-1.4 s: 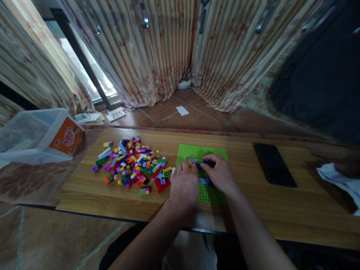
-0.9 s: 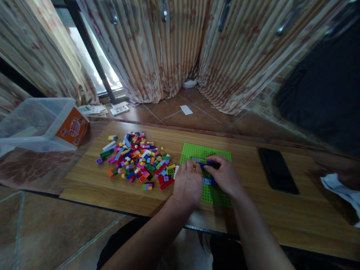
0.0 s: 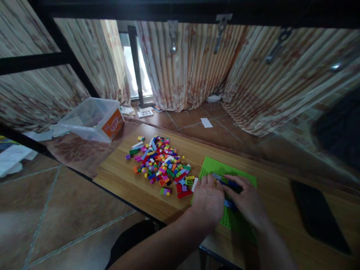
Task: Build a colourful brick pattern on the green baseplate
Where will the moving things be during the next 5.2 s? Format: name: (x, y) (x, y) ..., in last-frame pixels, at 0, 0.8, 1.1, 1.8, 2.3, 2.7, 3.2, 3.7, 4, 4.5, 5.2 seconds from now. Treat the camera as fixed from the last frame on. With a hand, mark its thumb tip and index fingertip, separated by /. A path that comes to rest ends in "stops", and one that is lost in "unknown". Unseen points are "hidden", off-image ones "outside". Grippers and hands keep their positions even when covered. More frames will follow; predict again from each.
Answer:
small white brick: hidden hidden hidden hidden (171, 161) (179, 159) (205, 170) (208, 174) (206, 174) (204, 182) (177, 175)
left hand: (218, 190)/(217, 188) (220, 194)/(218, 191) (208, 176)/(210, 174) (167, 165)/(176, 160) (167, 164)/(174, 163) (182, 162)/(179, 162) (208, 173)/(206, 173) (212, 177)/(208, 177) (210, 178)/(208, 178) (214, 182)/(209, 180) (135, 153)/(129, 148)
right hand: (223, 184)/(223, 178) (223, 184)/(221, 178) (229, 186)/(228, 179) (229, 187)/(227, 180) (229, 186)/(226, 180) (233, 180)/(231, 174) (204, 175)/(202, 180) (212, 173)/(207, 177) (210, 174)/(207, 180) (208, 173)/(202, 177) (172, 175)/(170, 172)

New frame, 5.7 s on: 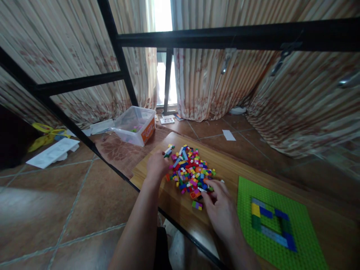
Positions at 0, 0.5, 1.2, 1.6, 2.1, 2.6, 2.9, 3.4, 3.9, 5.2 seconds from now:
dark green brick: (192, 168) (235, 187) (297, 224) (288, 224) (277, 224) (281, 220) (281, 220) (281, 219) (279, 218) hidden
left hand: (166, 159)/(166, 156) (241, 193)/(239, 188) (271, 211)/(271, 211) (269, 211)/(270, 212) (267, 220)/(275, 216) (273, 227)/(282, 221) (274, 229)/(279, 223) (278, 241)/(276, 226) (280, 245)/(277, 228) (224, 165)/(227, 160)
right hand: (204, 191)/(203, 181) (228, 196)/(234, 182) (298, 230)/(296, 218) (294, 237)/(278, 213) (294, 239)/(272, 215) (302, 231)/(291, 223) (293, 226)/(288, 223) (285, 225)/(286, 222) (282, 223)/(286, 222) (280, 219)/(272, 206)

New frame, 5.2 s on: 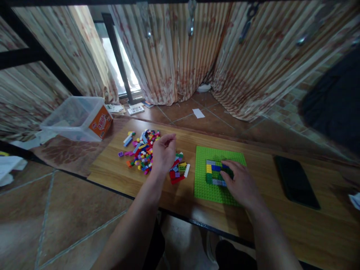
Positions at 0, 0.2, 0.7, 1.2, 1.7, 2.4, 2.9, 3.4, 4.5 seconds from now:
left hand: (175, 140)/(177, 135) (170, 137)/(171, 133) (154, 133)/(154, 128) (149, 133)/(150, 128) (143, 135)/(145, 130) (165, 159)/(170, 155) (153, 147)/(160, 145) (142, 153)/(148, 147) (147, 152)/(150, 149)
right hand: (223, 171)/(220, 163) (222, 170)/(220, 163) (209, 165)/(209, 159) (178, 171)/(178, 167) (187, 165)/(186, 161) (189, 166)/(189, 162) (189, 167)/(190, 163) (187, 168)/(187, 163) (182, 171)/(176, 163)

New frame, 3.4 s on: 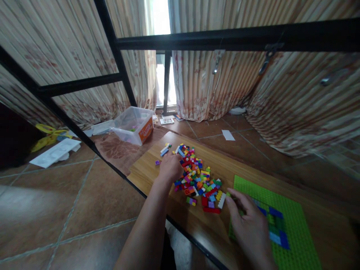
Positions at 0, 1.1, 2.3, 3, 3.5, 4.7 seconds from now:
blue brick: hidden hidden hidden hidden (209, 166) (268, 209)
yellow brick: hidden hidden hidden hidden (218, 169) (303, 221)
left hand: (178, 166)/(183, 160) (182, 166)/(184, 163) (180, 167)/(183, 166) (177, 160)/(179, 162) (208, 167)/(207, 164) (269, 205)/(270, 207)
right hand: (228, 198)/(226, 191) (220, 199)/(214, 188) (221, 199)/(216, 191) (220, 199)/(216, 192) (221, 195)/(223, 183) (295, 219)/(286, 216)

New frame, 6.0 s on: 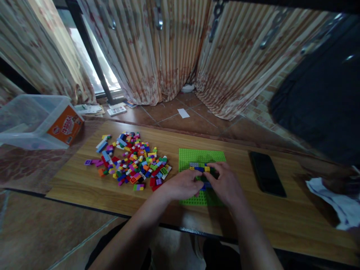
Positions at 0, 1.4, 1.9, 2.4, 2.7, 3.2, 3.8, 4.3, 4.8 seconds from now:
blue brick: (199, 170) hidden hidden (190, 172) (191, 171) (193, 171) (196, 170) (192, 168) (194, 172)
left hand: (203, 185)/(207, 187) (198, 184)/(201, 189) (199, 184)/(202, 188) (189, 171)/(193, 178) (187, 168)/(191, 174) (190, 172)/(193, 176) (198, 171)/(201, 165) (188, 165)/(193, 162) (193, 173)/(199, 174)
right hand: (207, 171)/(206, 166) (205, 169)/(206, 169) (205, 170)/(205, 171) (208, 167)/(216, 164) (207, 169)/(215, 165) (206, 169)/(214, 164) (193, 177)/(195, 163) (202, 175)/(198, 168) (198, 177)/(196, 170)

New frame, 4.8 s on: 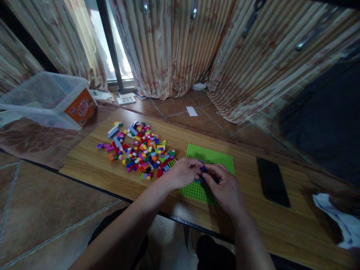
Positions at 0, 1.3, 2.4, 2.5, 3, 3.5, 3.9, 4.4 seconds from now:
blue brick: (204, 169) (185, 172) (171, 171) stops
red brick: hidden hidden (145, 141) (145, 141) (145, 141) (135, 138) (154, 139) (179, 160)
left hand: (200, 170)/(207, 172) (129, 139)/(134, 136) (136, 145)/(139, 144) (138, 144)/(139, 144) (140, 143)/(140, 144) (133, 142)/(132, 144) (154, 144)/(152, 146) (177, 165)/(179, 166)
right hand: (205, 174)/(203, 168) (190, 172)/(190, 166) (179, 165)/(175, 162) (183, 164)/(178, 161) (174, 168)/(167, 164) (179, 168)/(173, 165) (184, 164)/(179, 159) (182, 163)/(179, 158)

